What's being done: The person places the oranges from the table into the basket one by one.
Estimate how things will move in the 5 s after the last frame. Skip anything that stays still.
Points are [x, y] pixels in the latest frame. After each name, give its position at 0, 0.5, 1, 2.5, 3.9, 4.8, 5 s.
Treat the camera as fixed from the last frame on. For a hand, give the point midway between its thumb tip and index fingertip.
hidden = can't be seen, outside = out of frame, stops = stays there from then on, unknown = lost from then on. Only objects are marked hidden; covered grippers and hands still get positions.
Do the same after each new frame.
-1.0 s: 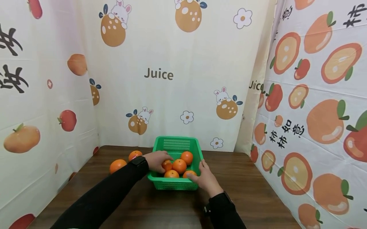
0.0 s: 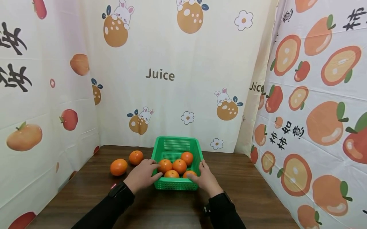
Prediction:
orange: [119, 167] [119, 167] [119, 167] hidden [123, 173] [130, 175] [132, 175]
left hand: [160, 173] [158, 173] [151, 171] [128, 167] [131, 171] [137, 174] [137, 174]

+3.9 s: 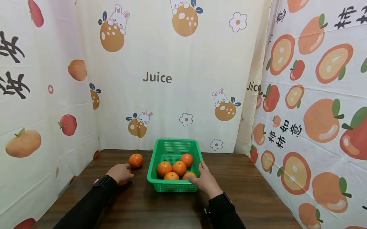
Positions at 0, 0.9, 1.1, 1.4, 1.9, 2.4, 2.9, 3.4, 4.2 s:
orange: [122, 177] [129, 178] [131, 178] [132, 178] [132, 177] [131, 181] [133, 182] [132, 181] [132, 176]
left hand: [130, 174] [137, 177] [137, 177] [137, 176] [136, 175] [138, 184] [140, 185] [140, 185] [139, 179]

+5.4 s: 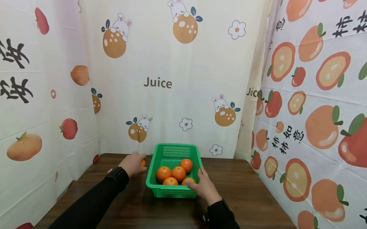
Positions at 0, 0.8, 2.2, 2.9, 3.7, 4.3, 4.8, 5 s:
orange: [139, 163] [144, 155] [157, 151] [163, 153] [166, 154] stops
left hand: [144, 167] [149, 156] [162, 154] [167, 156] [168, 160] stops

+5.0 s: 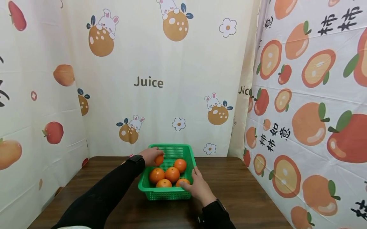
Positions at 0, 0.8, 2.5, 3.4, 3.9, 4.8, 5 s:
left hand: [160, 162] [160, 165] [159, 168] [160, 166] [158, 166] [151, 172] [150, 171]

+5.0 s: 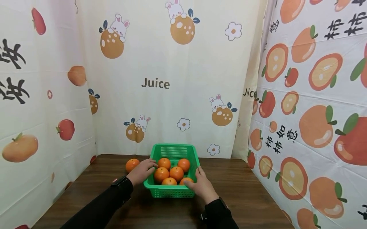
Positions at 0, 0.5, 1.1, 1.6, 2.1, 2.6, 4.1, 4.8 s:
orange: [132, 166] [132, 166] hidden hidden hidden hidden [137, 188] hidden
left hand: [155, 169] [153, 163] [143, 157] [140, 161] [137, 164] [137, 170] [143, 193] [144, 193]

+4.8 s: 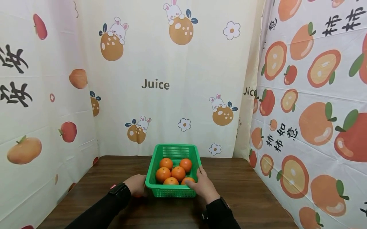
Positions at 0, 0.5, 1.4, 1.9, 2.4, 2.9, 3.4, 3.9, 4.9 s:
orange: hidden hidden [139, 182] [139, 170] [142, 161] [148, 155] [156, 150] [160, 148] [163, 147]
left hand: [146, 194] [146, 193] [144, 186] [144, 175] [147, 164] [152, 158] [160, 153] [163, 151] [163, 147]

